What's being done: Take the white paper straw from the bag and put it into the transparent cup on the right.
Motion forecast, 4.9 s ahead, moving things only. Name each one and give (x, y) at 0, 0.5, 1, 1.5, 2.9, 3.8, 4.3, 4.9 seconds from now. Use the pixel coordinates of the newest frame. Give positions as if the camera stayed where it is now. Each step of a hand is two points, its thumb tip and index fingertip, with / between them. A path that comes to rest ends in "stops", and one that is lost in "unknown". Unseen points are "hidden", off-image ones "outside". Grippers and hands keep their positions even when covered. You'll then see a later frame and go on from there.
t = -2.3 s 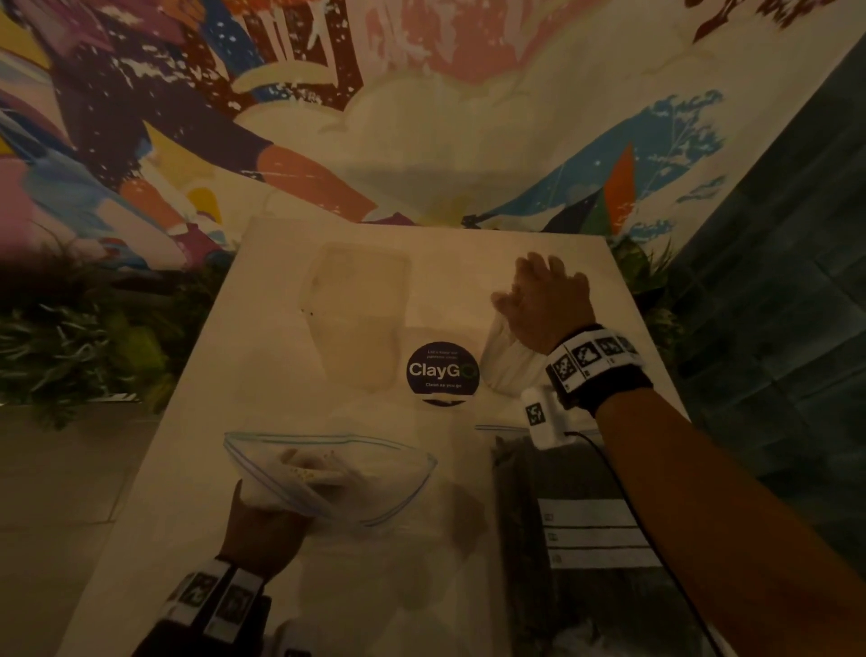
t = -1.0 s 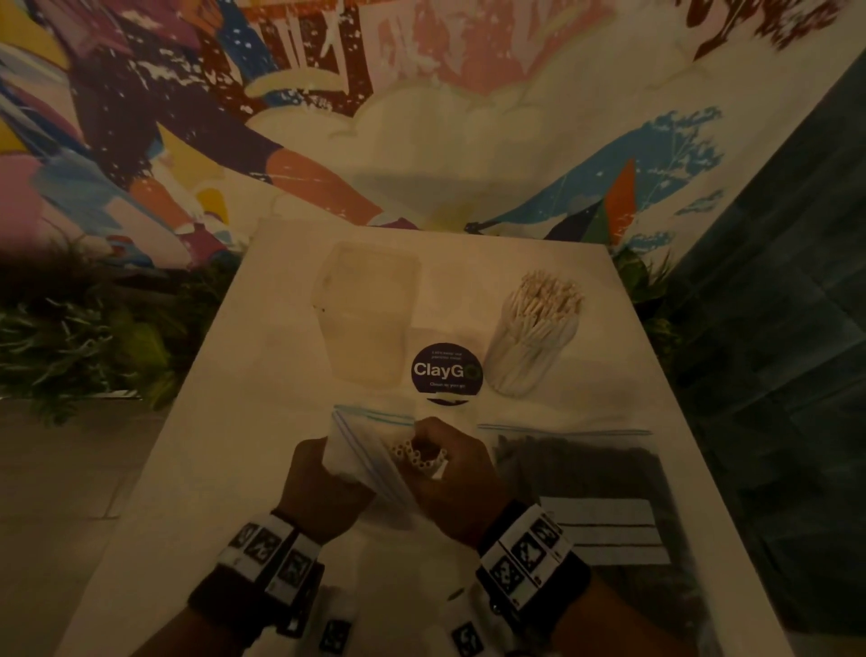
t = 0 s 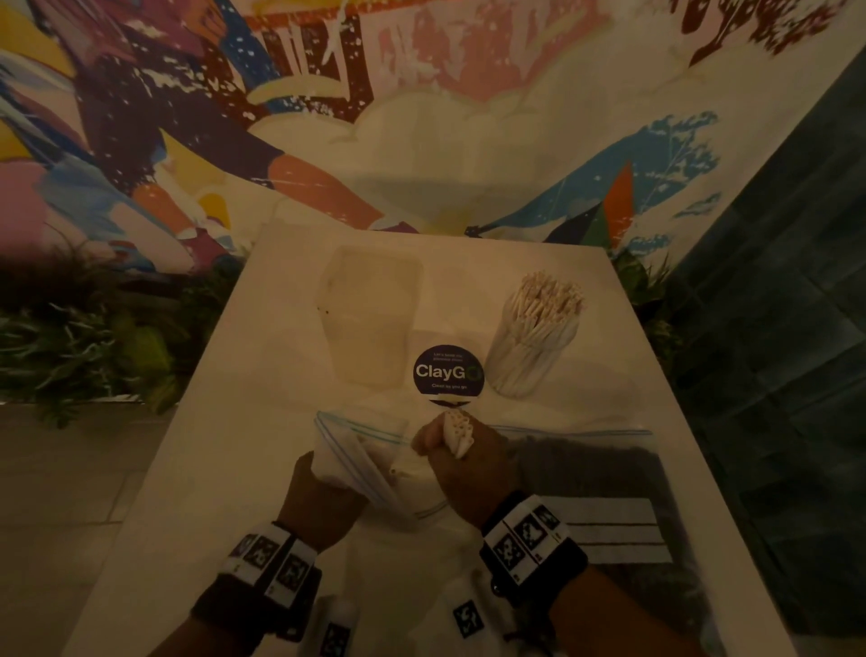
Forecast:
clear zip bag with blue seal: (368, 467) (370, 480) (376, 486) (377, 484) (369, 483) (370, 481) (371, 481) (367, 457)
bunch of white paper straws: (456, 433) (440, 452) (535, 355) (653, 231) (605, 239) hidden hidden hidden
left hand: (382, 484)/(385, 448) (374, 484)/(386, 459) (380, 481)/(370, 460) (376, 489)/(374, 471) (375, 497)/(367, 466) (374, 490)/(366, 463) (380, 488)/(370, 459) (379, 505)/(361, 415)
right hand: (433, 447)/(429, 451) (422, 468)/(408, 474) (492, 346)/(492, 342) (595, 216)/(599, 212) (559, 243)/(560, 235) (537, 229)/(560, 204) (531, 276)/(540, 264) (408, 459)/(394, 450)

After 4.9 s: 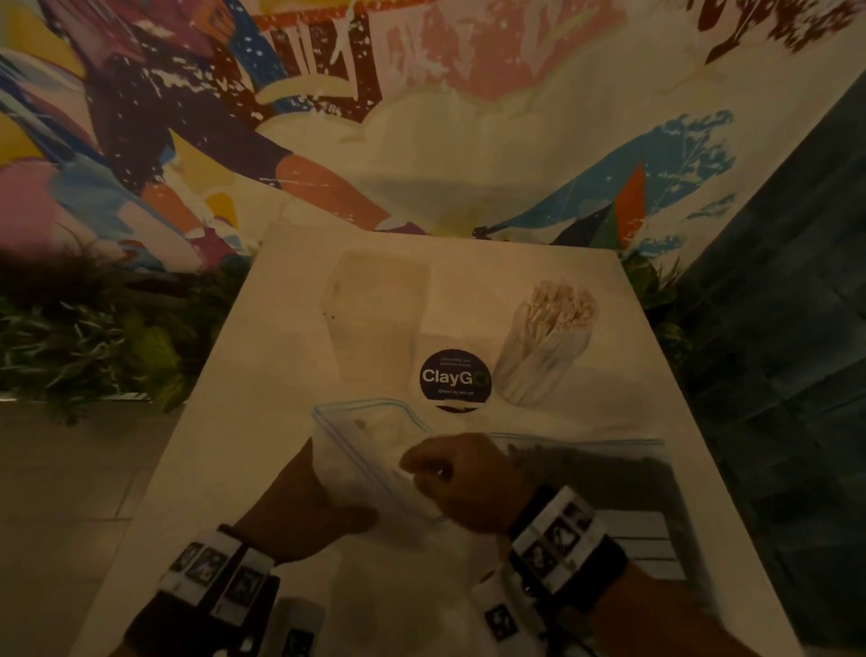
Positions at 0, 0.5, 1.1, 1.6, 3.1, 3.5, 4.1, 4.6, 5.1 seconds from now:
clear zip bag with blue seal: (372, 467) (375, 460) (380, 461) (380, 454) (389, 458) stops
bunch of white paper straws: hidden (406, 459) (412, 468) (422, 454) (632, 333) (665, 235) (617, 252) (614, 252) (596, 262)
left hand: (384, 518)/(366, 423) (365, 478)/(376, 450) (374, 479)/(369, 458) (384, 476)/(390, 442) (360, 488)/(362, 454) (364, 492)/(360, 460) (360, 485)/(365, 463) (359, 487)/(361, 459) (364, 486)/(372, 458)
right hand: (414, 470)/(400, 460) (383, 474)/(383, 448) (386, 463)/(387, 451) (392, 451)/(391, 427) (600, 269)/(609, 312) (665, 183)/(633, 214) (602, 209)/(579, 248) (593, 214)/(573, 258) (558, 233)/(616, 217)

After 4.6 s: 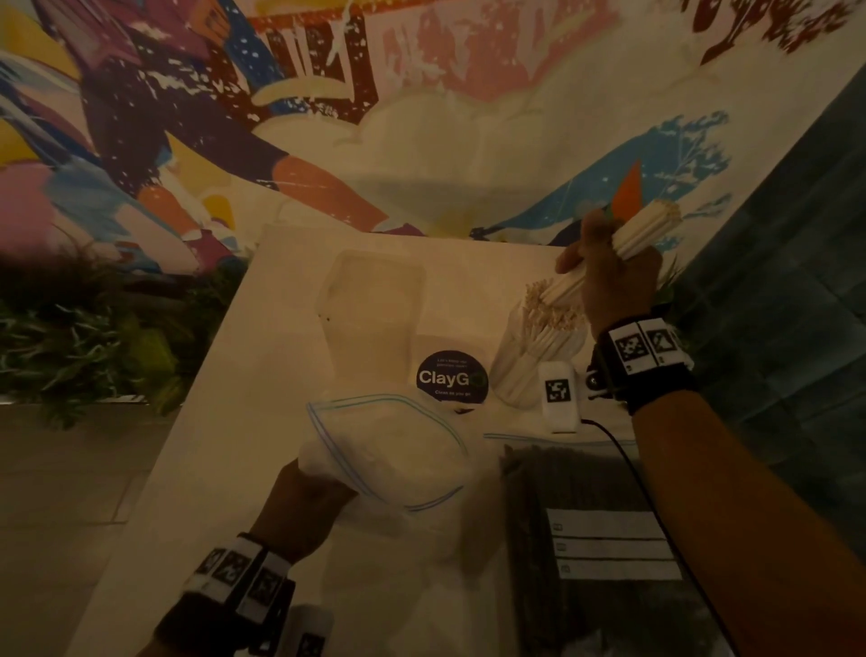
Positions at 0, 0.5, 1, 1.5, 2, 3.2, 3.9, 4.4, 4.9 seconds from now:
clear zip bag with blue seal: (384, 461) (382, 460) (381, 461) (385, 459) (398, 443) (392, 456) (406, 465) (391, 458) (402, 469)
bunch of white paper straws: (609, 253) (592, 263) hidden hidden hidden hidden hidden hidden hidden
bunch of white paper straws: hidden hidden hidden hidden hidden (445, 437) (466, 429) (483, 423) (668, 244)
left hand: (355, 489)/(357, 462) (359, 488)/(368, 460) (357, 487)/(364, 454) (361, 489)/(365, 453) (354, 471)/(355, 415) (363, 508)/(321, 409) (369, 481)/(339, 429) (355, 481)/(344, 454) (347, 481)/(346, 466)
right hand: (588, 215)/(568, 259) (554, 234)/(611, 218) (541, 258)/(561, 242) (525, 276)/(541, 261) (455, 341)/(451, 355) (418, 432)/(415, 439) (438, 467)/(437, 445) (450, 440)/(440, 442) (653, 195)/(639, 193)

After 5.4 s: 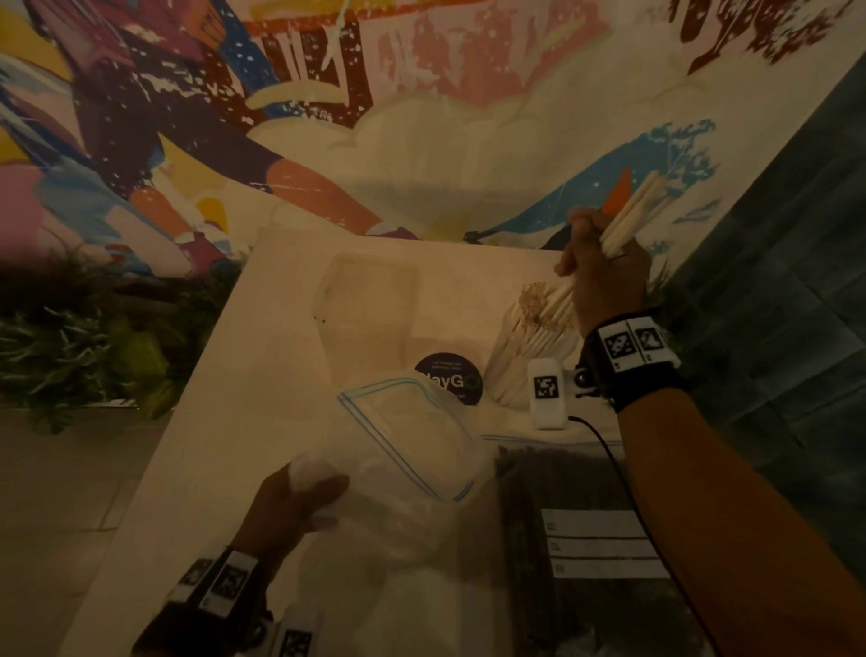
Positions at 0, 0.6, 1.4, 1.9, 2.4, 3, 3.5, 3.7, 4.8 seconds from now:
bunch of white paper straws: (602, 247) (592, 246) (595, 256) (592, 258) (596, 250) (570, 267) hidden hidden hidden
left hand: (343, 481)/(341, 466) (353, 482)/(343, 463) (353, 483)/(346, 462) (355, 482)/(343, 462) (352, 487)/(343, 460) (356, 484)/(344, 464) (360, 479)/(344, 459) (354, 496)/(344, 448) (365, 479)/(364, 452)
right hand: (586, 218)/(572, 215) (567, 225)/(552, 241) (566, 236)/(539, 273) (560, 237)/(534, 263) (560, 242)/(541, 250) (549, 252)/(545, 282) (515, 268)/(531, 255) (506, 270)/(532, 251) unknown

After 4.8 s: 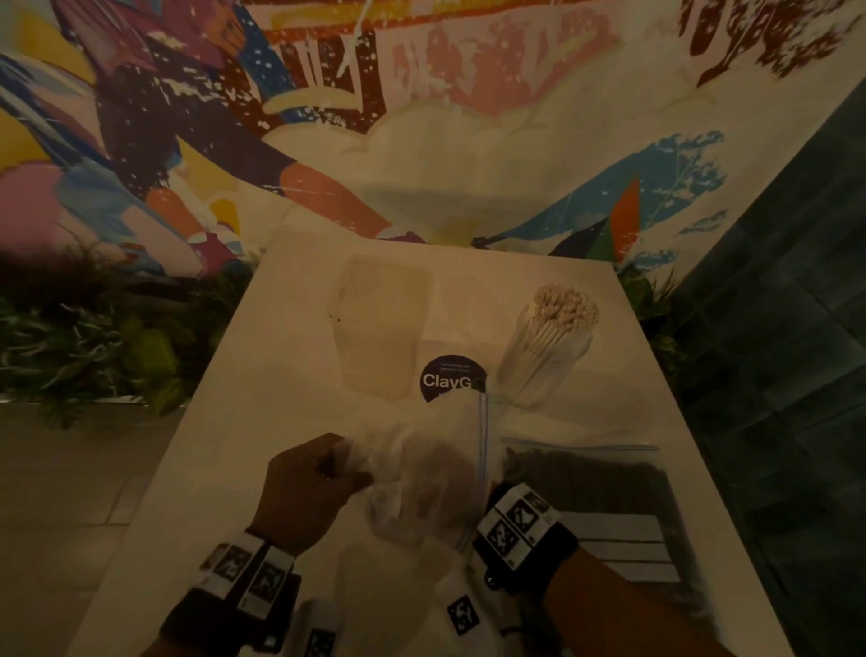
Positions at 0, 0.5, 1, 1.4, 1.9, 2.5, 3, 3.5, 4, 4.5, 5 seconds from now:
clear zip bag with blue seal: (419, 474) (423, 465) (420, 429) (391, 467) (364, 483) (360, 477) (348, 496) (362, 503) (360, 496) (423, 506) (423, 506)
bunch of white paper straws: hidden hidden (494, 417) (472, 442) (512, 437) (496, 464) (439, 512) (509, 521) (473, 468) (670, 326) (642, 255)
left hand: (378, 474)/(377, 447) (364, 451)/(370, 445) (264, 399)/(288, 410) (313, 467)/(308, 445) (296, 448)/(300, 450) (285, 441)/(264, 468) (299, 553)/(276, 519) (259, 524)/(273, 485) (358, 533)/(325, 461) (458, 403)/(460, 361) (577, 344)/(533, 292)

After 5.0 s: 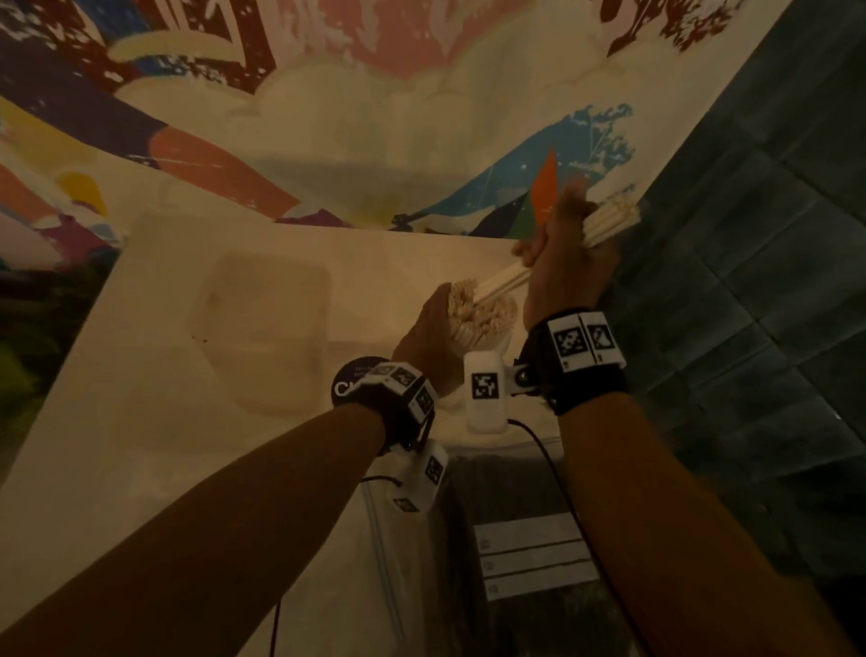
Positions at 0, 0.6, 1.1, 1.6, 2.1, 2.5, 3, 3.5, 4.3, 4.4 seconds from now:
bunch of white paper straws: (558, 252) (560, 249) (577, 270) (588, 284) (560, 270) (549, 275) (507, 284) hidden hidden hidden
left hand: (495, 347)/(448, 287) (487, 343)/(450, 285) (489, 357)/(453, 290) (500, 369)/(457, 296) (492, 346)/(460, 293) (495, 367)/(451, 293) stops
right hand: (569, 183)/(545, 221) (564, 174)/(560, 219) (617, 205)/(594, 255) (636, 225)/(614, 265) (592, 199)/(576, 249) (535, 214)/(540, 268) (487, 244)/(473, 284) (446, 255)/(466, 237) (443, 294)/(453, 268) (443, 295)/(451, 269)

